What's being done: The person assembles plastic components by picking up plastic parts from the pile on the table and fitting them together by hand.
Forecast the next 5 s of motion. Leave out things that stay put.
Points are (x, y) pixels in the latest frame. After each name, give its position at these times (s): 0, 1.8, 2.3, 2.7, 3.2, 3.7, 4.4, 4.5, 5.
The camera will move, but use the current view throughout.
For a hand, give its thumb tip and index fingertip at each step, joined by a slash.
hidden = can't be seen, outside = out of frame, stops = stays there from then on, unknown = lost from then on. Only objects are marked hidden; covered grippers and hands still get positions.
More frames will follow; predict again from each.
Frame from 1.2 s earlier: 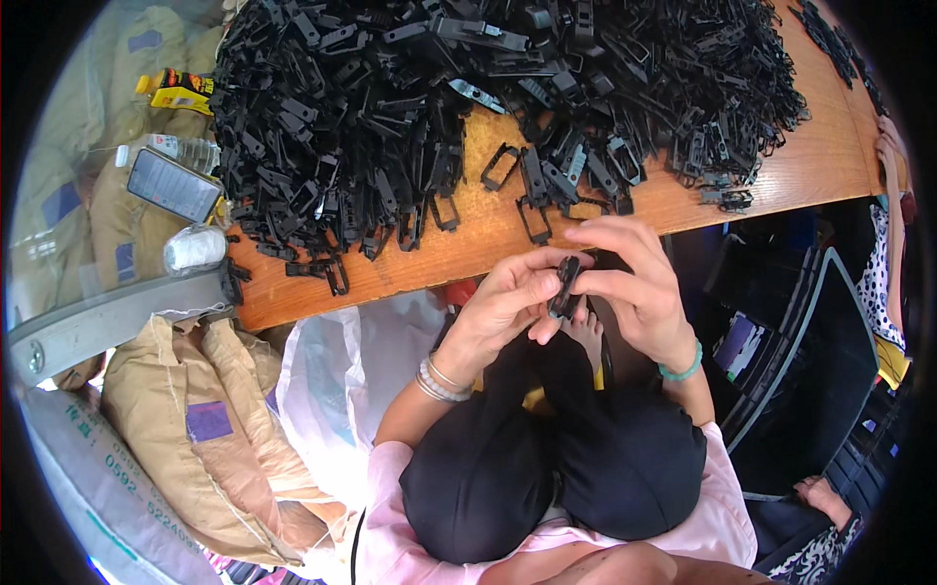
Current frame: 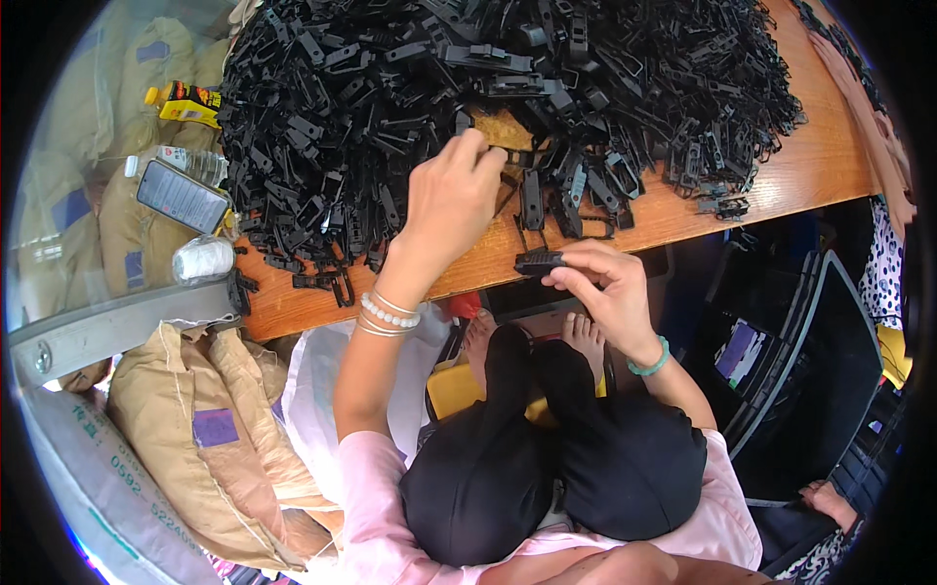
black plastic buckle assembly: (540, 263) (552, 272) (562, 286) (565, 310) hidden hidden hidden hidden hidden
black plastic lever piece: hidden (477, 90) (564, 248) (559, 300) hidden hidden hidden hidden hidden
black plastic rectangular frame: (505, 187) (505, 187) (505, 187) (505, 187) (488, 181) (498, 175) (645, 272) (644, 269) (638, 260)
left hand: (489, 167)/(496, 154) (484, 103)/(468, 87) (555, 271)/(557, 232) (559, 325)/(566, 278) (508, 209)/(503, 204) (485, 198)/(478, 190) (618, 293)/(622, 281) (617, 289)/(620, 278) (614, 279)/(615, 269)
right hand: (555, 277)/(552, 262) (575, 283)/(567, 268) (584, 296)/(585, 271) (589, 308)/(581, 275) (591, 293)/(586, 281) (668, 199)/(679, 184) (661, 210)/(675, 192) (660, 211)/(669, 194) (712, 187)/(703, 160)

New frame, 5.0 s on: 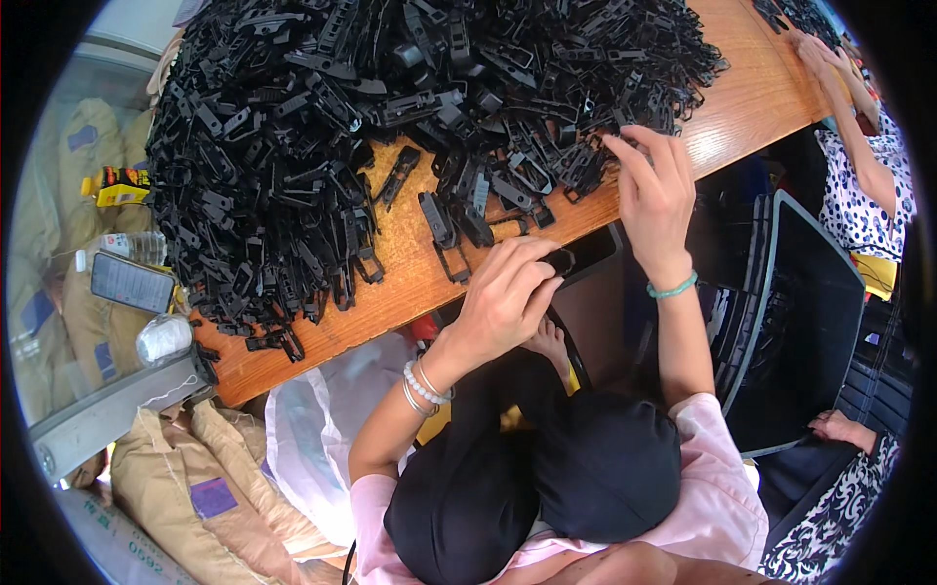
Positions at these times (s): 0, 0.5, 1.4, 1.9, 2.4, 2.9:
black plastic rectangular frame: (555, 265) (518, 266) (503, 277) (533, 265) (494, 270) (519, 267)
black plastic insert piece: hidden (566, 246) (510, 270) (537, 259) (499, 264) (524, 259)
black plastic lever piece: (397, 174) (397, 174) (397, 174) (397, 174) (406, 170) (462, 241)
left hand: (550, 280)/(547, 270) (528, 279)/(523, 246) (518, 292)/(511, 253) (466, 231)/(468, 212) (374, 154)/(366, 143) (443, 257)/(439, 223)
right hand: (634, 161)/(618, 137) (595, 234)/(591, 220) (540, 260)/(533, 244) (547, 284)/(539, 264) (514, 270)/(509, 274) (538, 268)/(524, 262)

